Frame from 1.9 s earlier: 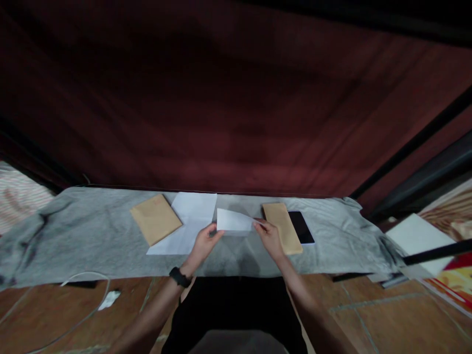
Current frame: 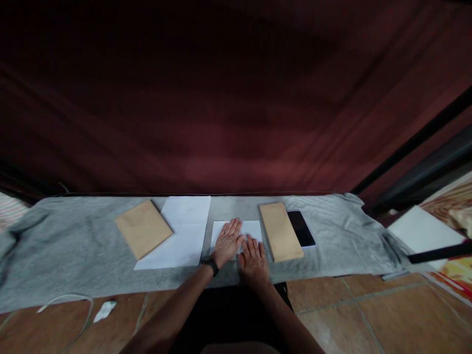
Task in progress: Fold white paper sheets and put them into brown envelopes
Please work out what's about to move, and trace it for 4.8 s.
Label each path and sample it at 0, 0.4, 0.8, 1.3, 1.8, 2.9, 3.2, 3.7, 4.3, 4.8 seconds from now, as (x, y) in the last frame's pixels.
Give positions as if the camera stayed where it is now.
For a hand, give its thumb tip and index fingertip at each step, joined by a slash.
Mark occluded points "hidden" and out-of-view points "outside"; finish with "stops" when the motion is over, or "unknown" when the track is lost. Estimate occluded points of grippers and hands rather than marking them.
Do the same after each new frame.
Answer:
left hand: (242, 237)/(243, 223) (237, 252)/(241, 239) (238, 269)/(242, 256) (237, 274)/(241, 255) (234, 256)/(237, 241) (233, 262)/(238, 248) (233, 260)/(241, 245) (233, 264)/(237, 247) (204, 243)/(208, 230) (250, 249)/(255, 240)
right hand: (241, 256)/(242, 241) (245, 253)/(242, 241) (234, 239)/(233, 229) (240, 248)/(239, 235) (246, 255)/(249, 240) (253, 248)/(257, 232) (254, 243)/(260, 230) (253, 242)/(253, 240) (244, 261)/(232, 252) (242, 281)/(231, 271)

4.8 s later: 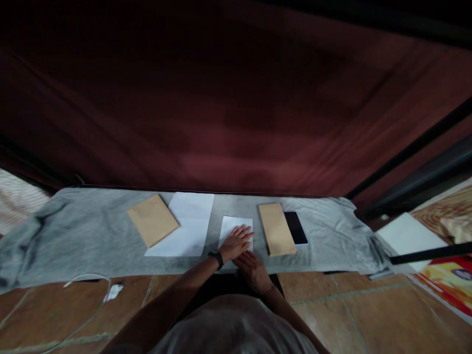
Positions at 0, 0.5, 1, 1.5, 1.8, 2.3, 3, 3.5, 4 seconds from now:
left hand: (248, 244)/(253, 236) (225, 258)/(228, 241) (215, 260)/(225, 256) (220, 244)/(222, 246) (221, 236)/(221, 239) (222, 230)/(221, 232) (222, 229)/(221, 230) (222, 230)/(220, 227) (243, 242)/(245, 228)
right hand: (240, 270)/(231, 262) (246, 267)/(236, 255) (257, 265)/(245, 256) (252, 245)/(249, 247) (250, 237)/(251, 238) (250, 231)/(253, 231) (236, 237)/(239, 225) (236, 238)/(239, 225) (239, 243)/(238, 228)

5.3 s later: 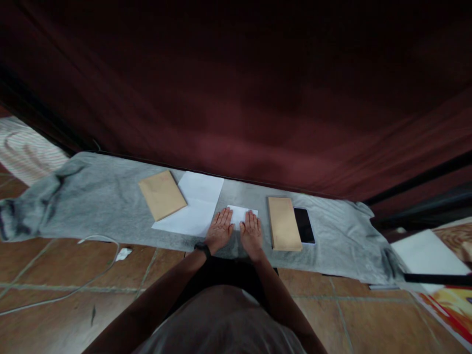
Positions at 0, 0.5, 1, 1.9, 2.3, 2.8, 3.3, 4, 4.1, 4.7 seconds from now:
left hand: (231, 226)/(232, 213) (252, 227)/(253, 215) (239, 222)/(237, 209) (241, 226)/(237, 210) (240, 225)/(236, 209) (230, 218)/(229, 206) (235, 220)/(232, 214) (234, 223)/(234, 210) (229, 220)/(233, 205) (240, 235)/(243, 222)
right hand: (242, 226)/(246, 214) (249, 230)/(251, 215) (249, 227)/(254, 215) (247, 220)/(250, 210) (245, 235)/(252, 222) (244, 235)/(252, 223) (243, 235)/(248, 222) (255, 226)/(252, 227) (256, 226)/(255, 229) (257, 234)/(263, 227)

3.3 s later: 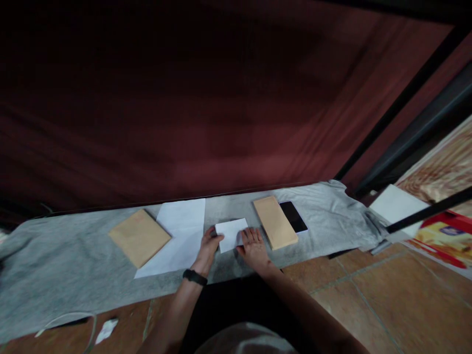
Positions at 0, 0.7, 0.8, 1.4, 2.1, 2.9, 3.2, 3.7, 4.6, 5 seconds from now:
left hand: (226, 235)/(221, 230) (226, 239)/(223, 225) (221, 237)/(220, 221) (235, 248)/(235, 234) (240, 273)/(233, 249) (239, 244)/(238, 229) (231, 244)/(229, 228) (232, 243)/(230, 228) (232, 245)/(227, 232) (230, 246)/(225, 233)
right hand: (239, 247)/(241, 233) (246, 233)/(244, 236) (248, 233)/(249, 237) (252, 241)/(256, 232) (240, 255)/(243, 237) (244, 251)/(243, 236) (238, 243)/(236, 231) (242, 237)/(244, 224) (245, 237)/(248, 223) (240, 244)/(242, 230)

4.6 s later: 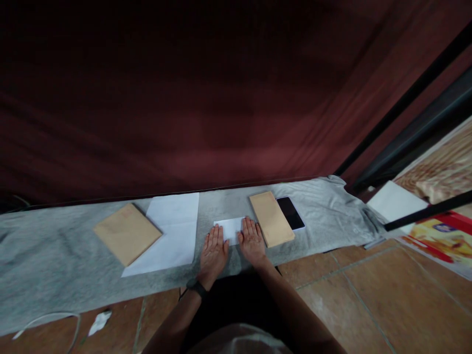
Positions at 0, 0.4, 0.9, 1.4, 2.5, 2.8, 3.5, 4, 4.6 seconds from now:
left hand: (226, 242)/(221, 229) (224, 243)/(219, 230) (223, 252)/(216, 237) (234, 261)/(233, 245) (228, 238)/(226, 223) (223, 239)/(218, 226) (219, 238)/(212, 228) (213, 238)/(214, 235) (215, 242)/(216, 240)
right hand: (240, 234)/(244, 220) (235, 242)/(236, 227) (242, 256)/(244, 238) (242, 256)/(244, 239) (239, 246)/(240, 233) (236, 240)/(239, 226) (235, 243)/(238, 227) (243, 235)/(237, 232) (240, 236)/(239, 222)

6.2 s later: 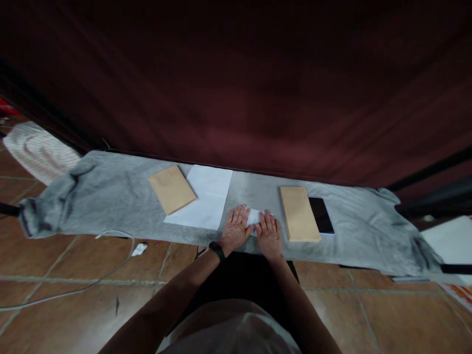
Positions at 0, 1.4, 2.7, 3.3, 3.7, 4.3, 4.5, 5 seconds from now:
left hand: (252, 227)/(250, 211) (249, 227)/(246, 211) (245, 245)/(242, 224) (254, 246)/(253, 227) (252, 240)/(255, 224) (256, 235)/(252, 215) (252, 231)/(250, 214) (250, 230)/(251, 214)
right hand: (259, 227)/(261, 214) (256, 236)/(260, 222) (266, 216)/(263, 211) (265, 234)/(258, 232) (259, 232)/(258, 218) (260, 232)/(262, 217) (262, 232)/(268, 217) (253, 227)/(253, 214)

